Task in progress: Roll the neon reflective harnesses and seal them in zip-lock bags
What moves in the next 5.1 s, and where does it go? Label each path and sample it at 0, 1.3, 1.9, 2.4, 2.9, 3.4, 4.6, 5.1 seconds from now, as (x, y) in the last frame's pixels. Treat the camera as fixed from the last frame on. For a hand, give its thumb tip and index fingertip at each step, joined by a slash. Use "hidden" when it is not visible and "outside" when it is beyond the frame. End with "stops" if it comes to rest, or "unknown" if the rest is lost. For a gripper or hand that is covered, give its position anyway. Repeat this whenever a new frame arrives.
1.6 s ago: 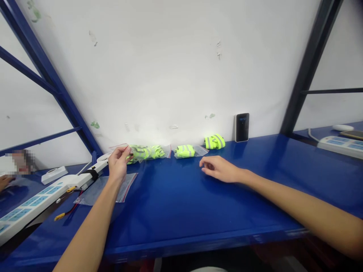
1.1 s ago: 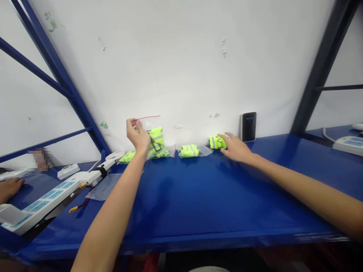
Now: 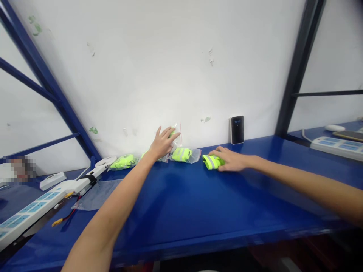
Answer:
neon reflective harness with black buckle: (213, 162) (185, 189) (189, 174) (183, 166) (198, 200) (206, 205) (183, 206) (183, 201)
zip-lock bag containing a rolled neon harness: (172, 138) (167, 150) stops
left hand: (170, 146)/(180, 136) (173, 166)/(181, 170) (184, 180)/(184, 165) (183, 173)/(181, 163) (184, 183)/(188, 168) (194, 202)/(201, 183) (174, 168)/(174, 171) (172, 163)/(172, 166)
right hand: (219, 169)/(208, 156) (188, 191)/(182, 166) (193, 162)/(188, 167) (192, 165)/(190, 164) (192, 183)/(190, 184) (193, 177)/(190, 186) (194, 180)/(187, 155) (200, 174)/(188, 168)

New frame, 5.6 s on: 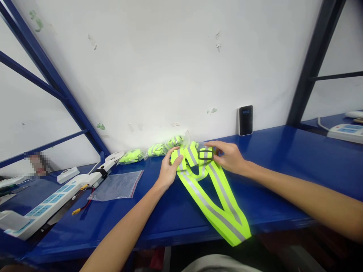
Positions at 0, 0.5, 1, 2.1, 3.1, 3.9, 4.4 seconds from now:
neon reflective harness with black buckle: (203, 180) (204, 181) (207, 198) (213, 189) (208, 193) (212, 197) (212, 180)
left hand: (182, 156)/(180, 148) (183, 157)/(183, 153) (173, 150)/(184, 149) (188, 165)/(186, 153) (186, 163)/(179, 142) (187, 159)/(187, 149) (190, 132)/(194, 116)
right hand: (212, 152)/(204, 146) (213, 156)/(201, 148) (203, 172)/(193, 165) (200, 157)/(197, 168) (200, 156)/(196, 146) (199, 162)/(195, 160) (208, 140)/(200, 142)

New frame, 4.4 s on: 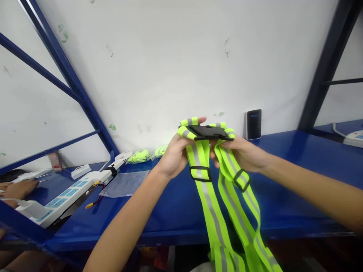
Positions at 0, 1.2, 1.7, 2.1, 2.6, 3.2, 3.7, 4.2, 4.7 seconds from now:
neon reflective harness with black buckle: (221, 181) (206, 188) (208, 189) (209, 193) (211, 193) (213, 196) (212, 197) (215, 202) (215, 204)
left hand: (201, 134)/(204, 119) (199, 161)/(198, 156) (204, 163)/(198, 155) (198, 164)/(197, 158) (199, 157)/(197, 158) (199, 158)/(198, 161) (204, 161)/(199, 153) (202, 160)/(200, 153) (198, 160)/(196, 152)
right hand: (218, 143)/(210, 144) (204, 163)/(202, 161) (202, 163)/(202, 162) (203, 158)/(202, 161) (202, 157)/(203, 160) (208, 159)/(208, 162) (205, 161)/(205, 154) (209, 161)/(202, 153) (206, 158)/(202, 152)

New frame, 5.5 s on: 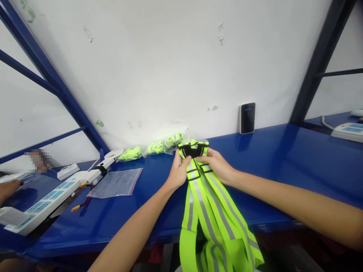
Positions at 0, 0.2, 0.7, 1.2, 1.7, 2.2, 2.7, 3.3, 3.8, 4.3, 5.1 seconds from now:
neon reflective harness with black buckle: (209, 202) (207, 204) (207, 203) (205, 205) (203, 203) (197, 199) (201, 200) (200, 199) (198, 196) (202, 195) (203, 197)
left hand: (191, 156)/(188, 148) (190, 155)/(186, 147) (191, 155)/(185, 144) (188, 155)/(184, 145) (188, 154)/(184, 146) (187, 155)/(186, 152) (190, 155)/(189, 153) (188, 158)/(184, 150) (190, 155)/(188, 148) (195, 160)/(190, 149) (185, 150)/(189, 151)

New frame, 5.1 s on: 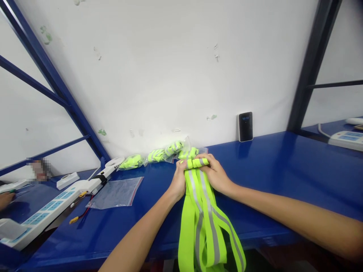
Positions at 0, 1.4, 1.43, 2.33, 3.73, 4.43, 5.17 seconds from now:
neon reflective harness with black buckle: (203, 208) (206, 203) (206, 203) (206, 202) (203, 174) (200, 175) (204, 200)
left hand: (185, 160)/(189, 160) (191, 167)/(188, 160) (191, 167)/(188, 160) (191, 168)/(182, 152) unknown
right hand: (201, 166)/(194, 160) (194, 172)/(194, 166) (194, 172)/(194, 166) (199, 158)/(195, 152) (209, 144)/(210, 144) (207, 146)/(206, 145) (202, 156)/(198, 151)

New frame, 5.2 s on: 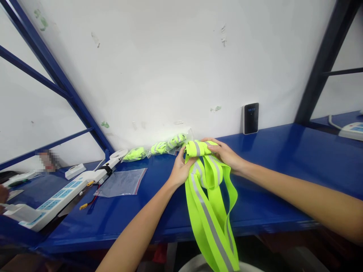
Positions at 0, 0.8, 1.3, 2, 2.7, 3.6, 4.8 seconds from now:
neon reflective harness with black buckle: (208, 189) (206, 189) (208, 187) (200, 178) (203, 179) (197, 189) (195, 170)
left hand: (197, 156)/(192, 146) (192, 158)/(193, 151) (198, 161)/(194, 148) (186, 150)/(184, 145) (194, 153)/(189, 147) (199, 163)/(195, 154) (195, 157)/(190, 156)
right hand: (207, 147)/(202, 142) (203, 159)/(200, 144) (202, 162)/(197, 142) (202, 154)/(204, 156) (200, 161)/(204, 143) (198, 166)/(195, 160) (203, 155)/(197, 149)

